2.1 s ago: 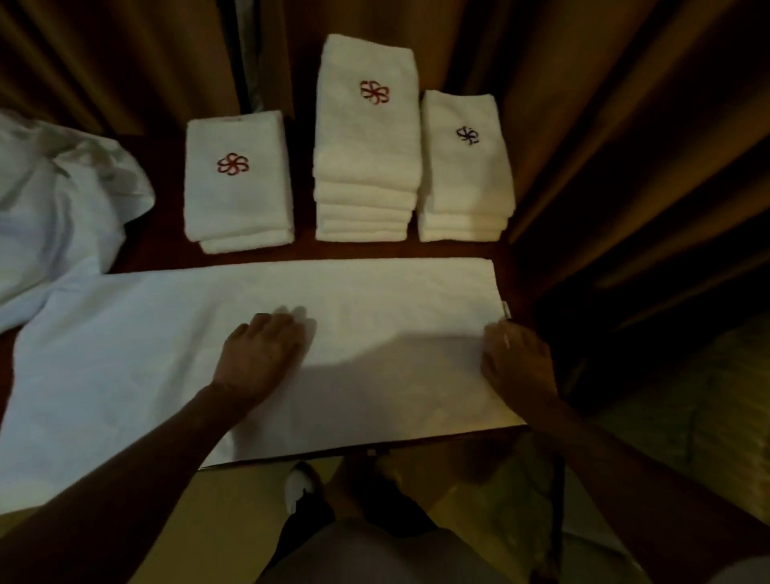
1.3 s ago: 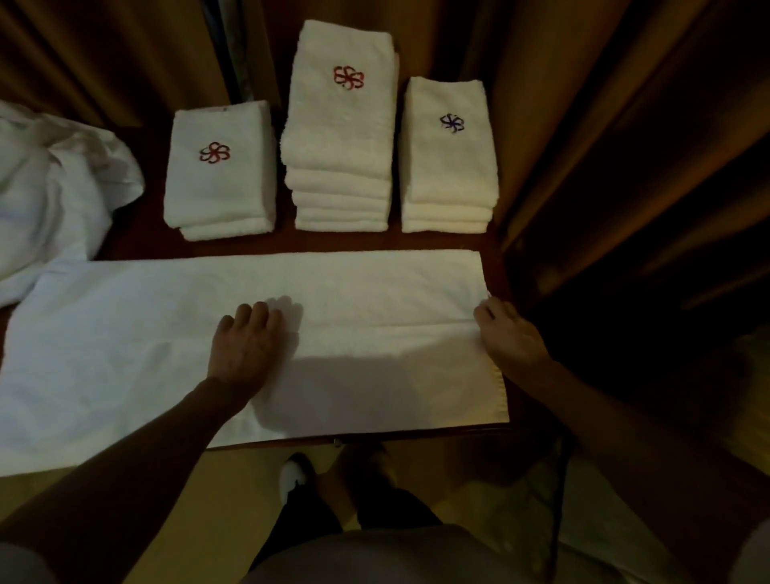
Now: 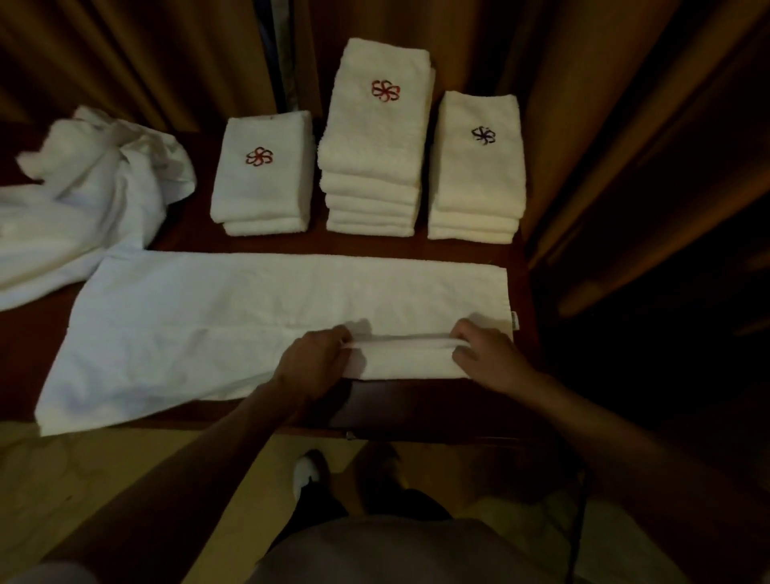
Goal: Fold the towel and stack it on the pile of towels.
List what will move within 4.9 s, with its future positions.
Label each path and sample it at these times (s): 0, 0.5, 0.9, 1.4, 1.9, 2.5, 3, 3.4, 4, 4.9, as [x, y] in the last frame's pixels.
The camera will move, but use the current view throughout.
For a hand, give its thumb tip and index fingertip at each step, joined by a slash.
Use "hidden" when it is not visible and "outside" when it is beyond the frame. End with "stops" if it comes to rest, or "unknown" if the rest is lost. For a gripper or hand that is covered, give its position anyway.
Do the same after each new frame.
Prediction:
white hand towel with red flower emblem: [295, 328] [306, 318] [303, 317] [298, 313] [305, 307] [298, 303] [312, 292] [309, 286] [296, 294] [302, 301]
left hand: [348, 345]/[349, 338] [311, 337]/[303, 347] [212, 370]/[208, 366] [59, 354]/[69, 347] [119, 304]/[107, 292] [404, 313]/[389, 296] [404, 290]/[391, 290] [404, 272]/[391, 278] [396, 291]/[387, 282] [355, 276]/[332, 272]
right hand: [455, 347]/[452, 343] [389, 345]/[389, 319] [355, 319]/[363, 318] [354, 322]/[363, 323] [356, 306]/[360, 305] [448, 320]/[461, 313] [491, 277]/[495, 274] [497, 263]/[502, 269] [407, 288]/[421, 280] [447, 268]/[462, 267]

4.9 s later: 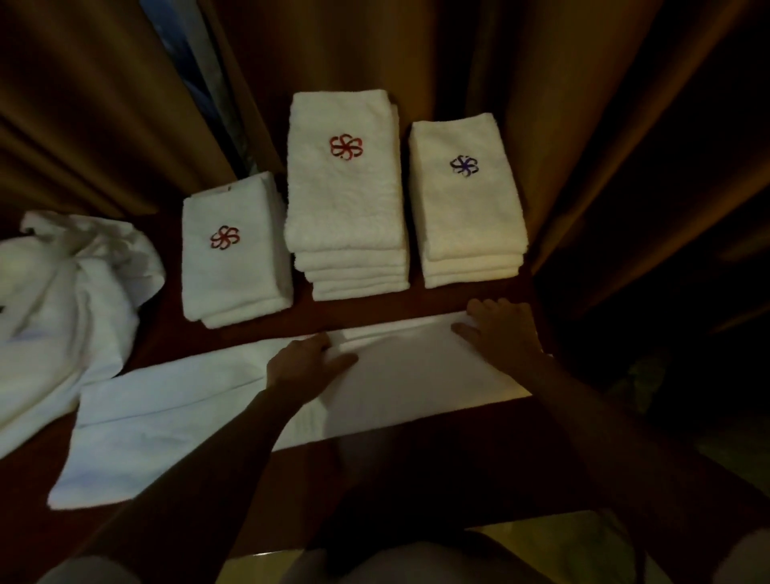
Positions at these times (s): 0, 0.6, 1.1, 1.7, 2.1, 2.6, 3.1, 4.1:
white hand towel with red flower emblem: [303, 391] [295, 397] [290, 391] [290, 392] [295, 399] [283, 398] [284, 398] [320, 390]
left hand: [356, 351]/[330, 346] [343, 362]/[314, 350] [272, 372]/[267, 367] [226, 370]/[221, 364] [185, 399]/[178, 387] [124, 391]/[110, 392] [113, 378]/[107, 384] [302, 384]/[292, 361]
right hand: [454, 319]/[470, 311] [420, 332]/[419, 326] [318, 367]/[313, 343] [278, 362]/[293, 342] [242, 365]/[250, 353] [242, 361]/[249, 351] [250, 360]/[264, 358] [353, 348]/[365, 341]

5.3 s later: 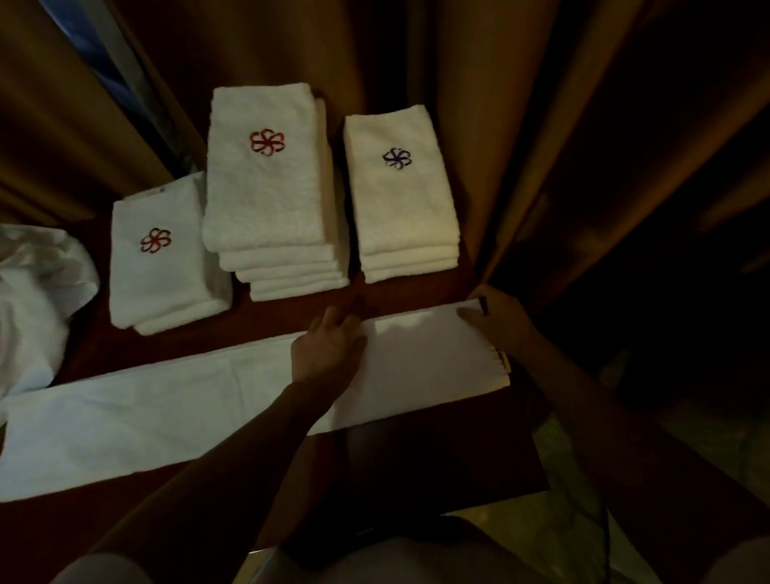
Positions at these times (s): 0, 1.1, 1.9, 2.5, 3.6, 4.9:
white hand towel with red flower emblem: [271, 388] [261, 391] [258, 406] [254, 407] [248, 410] [263, 402]
left hand: [362, 337]/[357, 321] [347, 327]/[333, 328] [305, 342]/[301, 333] [218, 366]/[206, 366] [180, 401]/[181, 368] [324, 383]/[310, 354]
right hand: [458, 308]/[465, 306] [392, 325]/[396, 299] [316, 372]/[321, 345] [247, 398]/[267, 381] [254, 381]/[265, 373] [347, 368]/[355, 341]

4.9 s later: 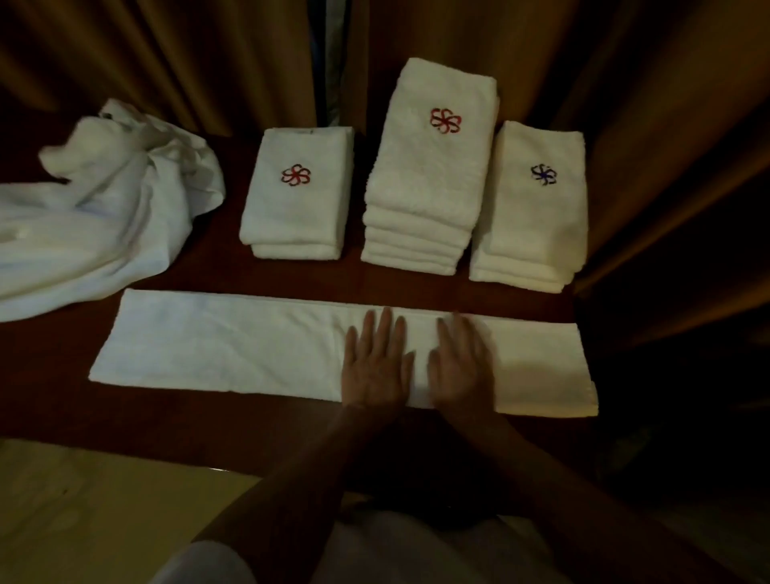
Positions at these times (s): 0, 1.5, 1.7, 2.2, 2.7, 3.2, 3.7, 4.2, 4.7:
white hand towel with red flower emblem: [346, 353] [328, 351] [329, 351] [314, 347] [302, 350] [311, 352] [303, 350] [263, 365] [259, 365]
left hand: [409, 354]/[398, 324] [166, 298]/[162, 290] [167, 291]/[150, 292] [154, 296]/[148, 301] [156, 292]/[142, 300] [148, 291]/[143, 302] [142, 308]/[138, 316] [116, 305]/[114, 302] [95, 318]/[98, 314]
right hand: [437, 348]/[445, 327] [290, 354]/[296, 320] [274, 352]/[283, 329] [192, 305]/[203, 285] [203, 288]/[211, 290] [228, 312]/[222, 301] [201, 309]/[191, 289] [117, 316]/[102, 309] [115, 298]/[110, 302]

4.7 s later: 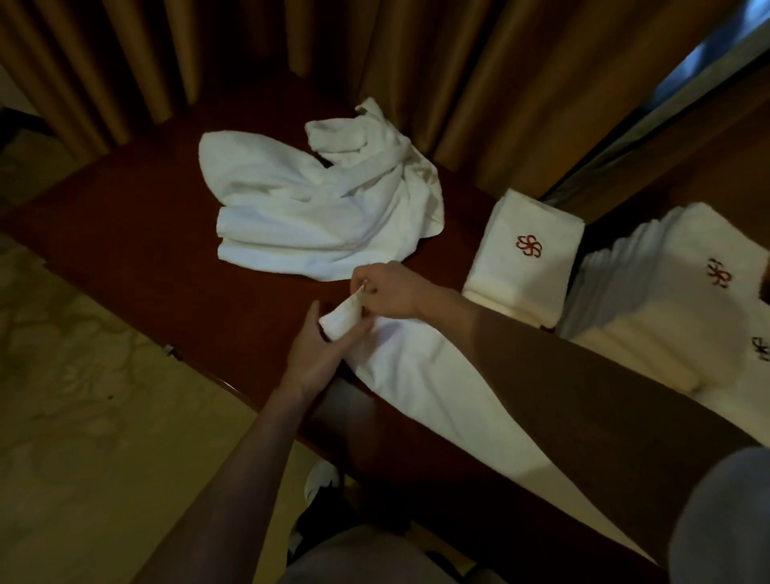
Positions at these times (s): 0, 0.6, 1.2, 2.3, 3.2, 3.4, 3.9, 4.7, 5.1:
white hand towel with red flower emblem: [493, 427] [551, 445] [580, 460] [591, 462] [588, 464] [586, 465] [599, 467] [588, 467] [587, 465]
left hand: [373, 319]/[331, 297] [437, 388]/[424, 371] [457, 415]/[451, 366] [513, 368]/[500, 371] [513, 376]/[495, 373] [506, 387]/[484, 374] [527, 407]/[534, 381] [519, 398]/[487, 378] [499, 373]/[488, 369]
right hand: [366, 296]/[355, 296] [548, 336]/[538, 351] [574, 427]/[591, 395] [580, 442]/[604, 424] [576, 456]/[590, 436] [580, 460]/[593, 436] [602, 461]/[618, 430] [595, 469]/[596, 447] [590, 459]/[599, 435]

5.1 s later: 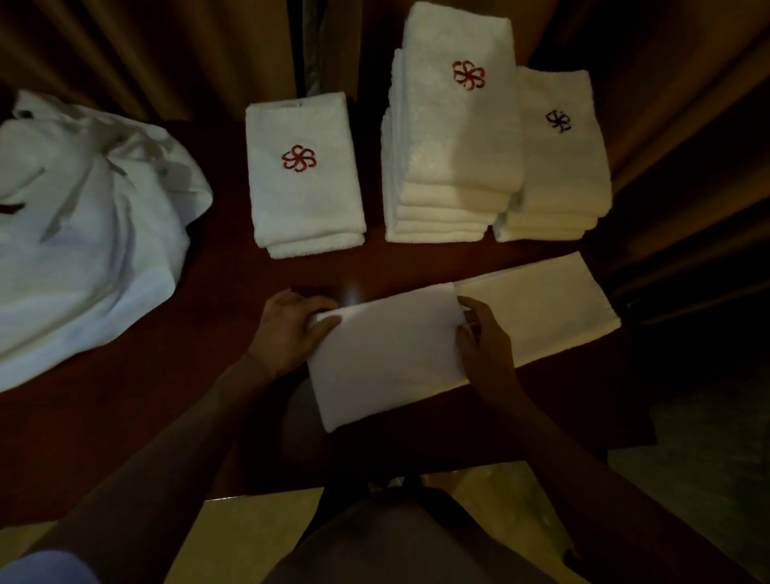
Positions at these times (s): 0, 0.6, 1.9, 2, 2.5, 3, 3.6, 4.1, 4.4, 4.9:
white hand towel with red flower emblem: [455, 337] [455, 340] [462, 352] [462, 352] [459, 354] [467, 363] [373, 365] [329, 364] [322, 368] [334, 360]
left hand: [337, 312]/[337, 309] [328, 319]/[302, 292] [444, 344]/[422, 306] [482, 347]/[455, 305] [419, 342]/[413, 303] [445, 335]/[419, 302] [357, 354]/[342, 318] [281, 370]/[293, 346] [300, 361]/[297, 363] [276, 365]/[249, 338]
right hand: [462, 326]/[461, 299] [451, 340]/[462, 302] [515, 322]/[529, 304] [562, 330]/[596, 322] [558, 338]/[577, 332] [585, 316]/[587, 305] [374, 317]/[381, 308] [288, 333]/[297, 327] [300, 343]/[292, 350] [372, 364]/[391, 328]

